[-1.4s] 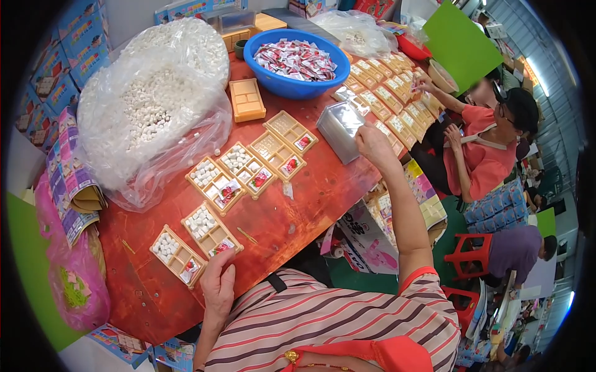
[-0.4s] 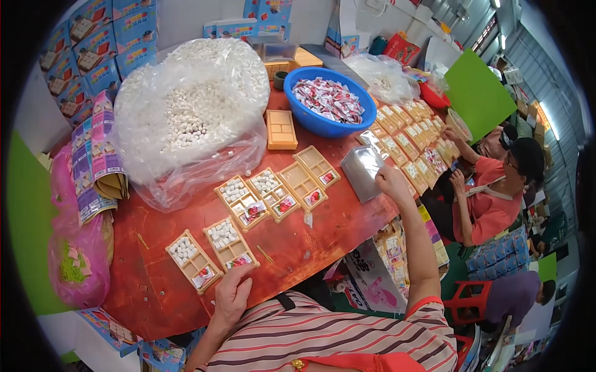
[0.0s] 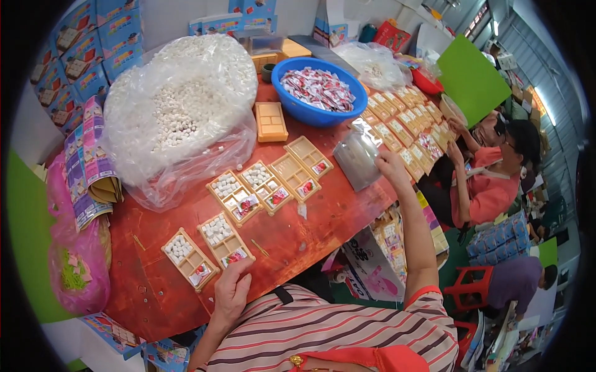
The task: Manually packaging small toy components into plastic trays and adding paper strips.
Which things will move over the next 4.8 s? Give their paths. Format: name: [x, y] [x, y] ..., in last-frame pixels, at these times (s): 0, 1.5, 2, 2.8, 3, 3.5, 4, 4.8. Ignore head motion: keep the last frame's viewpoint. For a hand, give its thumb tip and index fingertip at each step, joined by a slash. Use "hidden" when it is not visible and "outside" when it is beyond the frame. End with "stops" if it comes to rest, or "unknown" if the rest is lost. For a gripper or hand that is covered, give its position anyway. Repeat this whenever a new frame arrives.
clear plastic lid: hidden hidden hidden [366, 155] [364, 163] [256, 245] [188, 263] [191, 258]
left hand: [247, 278]/[250, 263] [363, 193]/[369, 169] [363, 195]/[371, 170] [366, 191]/[367, 162] [352, 175]/[348, 159] [243, 255]/[247, 252] [168, 283]/[165, 269] [192, 277]/[181, 262]
right hand: [378, 159]/[377, 162] [367, 156]/[368, 159] [366, 156]/[365, 158] [379, 148]/[377, 150] [380, 167]/[375, 168] [266, 232]/[260, 202] [192, 245]/[178, 228] [200, 248]/[194, 234]

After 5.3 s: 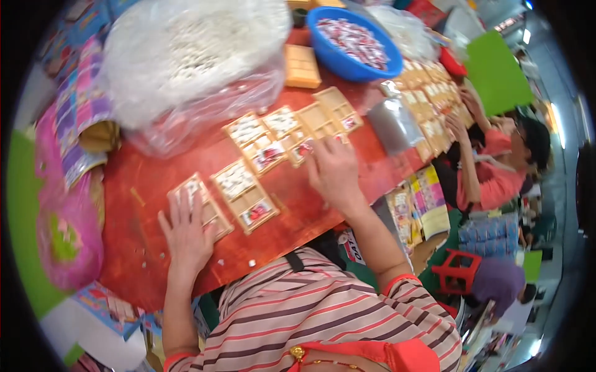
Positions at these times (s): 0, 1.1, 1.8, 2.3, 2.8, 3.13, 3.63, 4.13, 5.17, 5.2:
left hand: [211, 225]/[195, 194] [201, 227]/[186, 194] [198, 223]/[181, 191] [205, 228]/[190, 198] [208, 228]/[191, 198] [208, 228]/[191, 198] [206, 228]/[188, 198] [206, 230]/[188, 199] [235, 222]/[218, 184] [252, 217]/[241, 178]
right hand: [311, 156]/[310, 146] [407, 127]/[402, 129] [407, 124]/[405, 128] [404, 125]/[401, 127] [405, 124]/[404, 127] [405, 123]/[405, 126] [408, 122]/[405, 125] [404, 125]/[406, 129] [409, 124]/[411, 126] [410, 125]/[411, 127]

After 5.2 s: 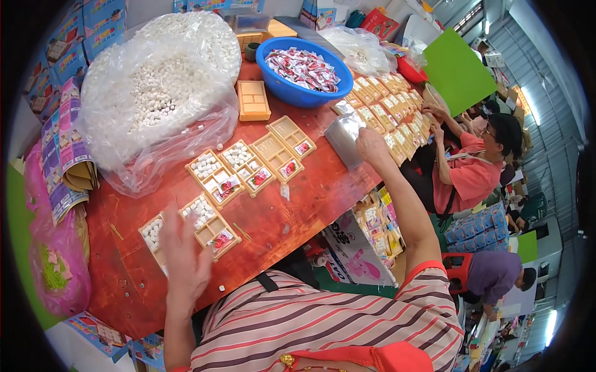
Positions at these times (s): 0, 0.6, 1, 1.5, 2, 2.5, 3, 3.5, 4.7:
orange tray with white pieces: [210, 227] [210, 227] [210, 227] [210, 227] [210, 227] [201, 223] [201, 220] [199, 217] [194, 210]
clear plastic lid: [348, 132] [319, 182] [252, 222] [204, 229] [201, 230] [201, 223] [202, 220] [201, 217] [191, 212]
left hand: [212, 247]/[195, 212] [300, 182]/[297, 172] [235, 219]/[237, 214] [192, 253]/[178, 234] [192, 258]/[179, 237] [223, 259]/[210, 237] [225, 254]/[213, 232] [226, 248]/[216, 227] [216, 223]/[205, 199]
right hand: [359, 140]/[362, 142] [343, 180]/[340, 186] [259, 203]/[250, 183] [219, 210]/[213, 198] [210, 212]/[203, 198] [213, 215]/[208, 205] [225, 218]/[219, 207] [225, 223]/[220, 209] [240, 221]/[236, 212]

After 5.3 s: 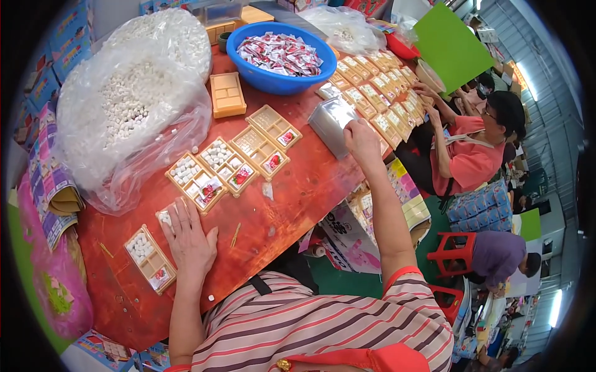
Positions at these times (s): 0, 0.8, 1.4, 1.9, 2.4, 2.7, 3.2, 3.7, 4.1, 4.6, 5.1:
orange tray with white pieces: [173, 221] [170, 233] [170, 233] [170, 233] [170, 233] [170, 233] [170, 233] [170, 233] [170, 233] [170, 233] [150, 245]
clear plastic lid: hidden hidden hidden hidden hidden hidden hidden [337, 114] [333, 120] [255, 213] [242, 193]
right hand: [347, 128]/[348, 129] [350, 128]/[350, 130] [354, 127]/[354, 129] [353, 127]/[354, 132] [344, 124]/[348, 127] [344, 124]/[345, 128] [346, 123]/[349, 125] [346, 120]/[347, 122] [358, 127]/[355, 134] [272, 183]/[267, 161] [247, 168]/[238, 154]

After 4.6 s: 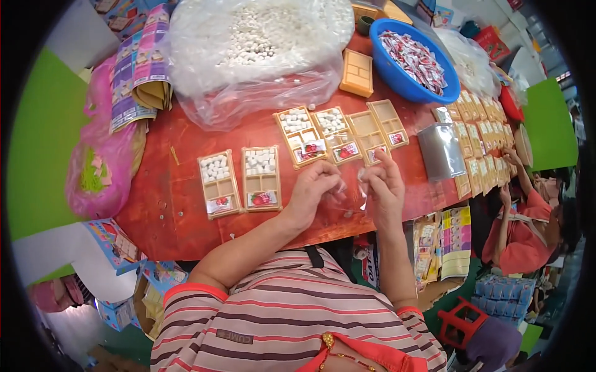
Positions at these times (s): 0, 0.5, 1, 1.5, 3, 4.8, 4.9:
orange tray with white pieces: [262, 179] [230, 171] stops
orange tray with white pieces: [301, 136] [301, 136] [302, 138] [296, 171] [301, 177] hidden [303, 175]
clear plastic lid: [346, 191] [342, 167] [359, 192] [348, 192] [302, 177] hidden [301, 174]
left hand: [336, 176]/[340, 176] [267, 160]/[262, 144] [305, 172]/[303, 143] [294, 210]/[302, 182] [289, 215]/[288, 188] unknown
right hand: [374, 173]/[378, 151] [359, 149]/[356, 132] [378, 175]/[378, 156] [371, 185]/[369, 168] [322, 176]/[321, 164] [451, 166]/[448, 167] [451, 166]/[448, 166]

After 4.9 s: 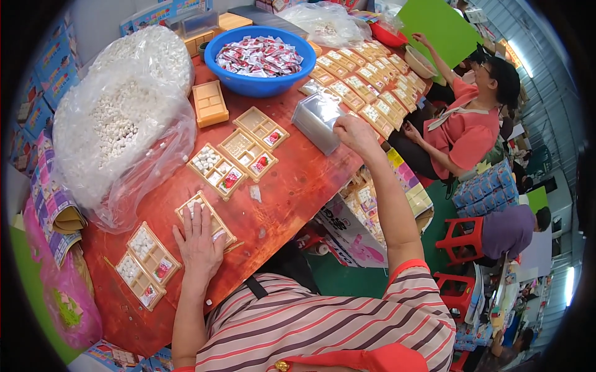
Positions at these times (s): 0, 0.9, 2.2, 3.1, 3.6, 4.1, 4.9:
orange tray with white pieces: [207, 221] [196, 222] [192, 225] stops
orange tray with white pieces: [217, 170] [217, 170] [211, 168] [212, 181] [214, 182] [212, 181] [223, 180]
clear plastic lid: hidden [323, 111] [182, 193] [217, 184] [217, 181] [214, 180] hidden
left hand: [222, 235]/[203, 208] [212, 236]/[193, 210] [176, 206]/[181, 205] [212, 205]/[206, 187] [219, 205]/[216, 181] [223, 209]/[206, 184] [226, 164]/[217, 146]
right hand: [339, 128]/[337, 130] [341, 122]/[341, 125] [228, 185]/[225, 173] [226, 172]/[216, 156] [233, 171]/[228, 160] [228, 178]/[218, 166] [223, 193]/[223, 177]

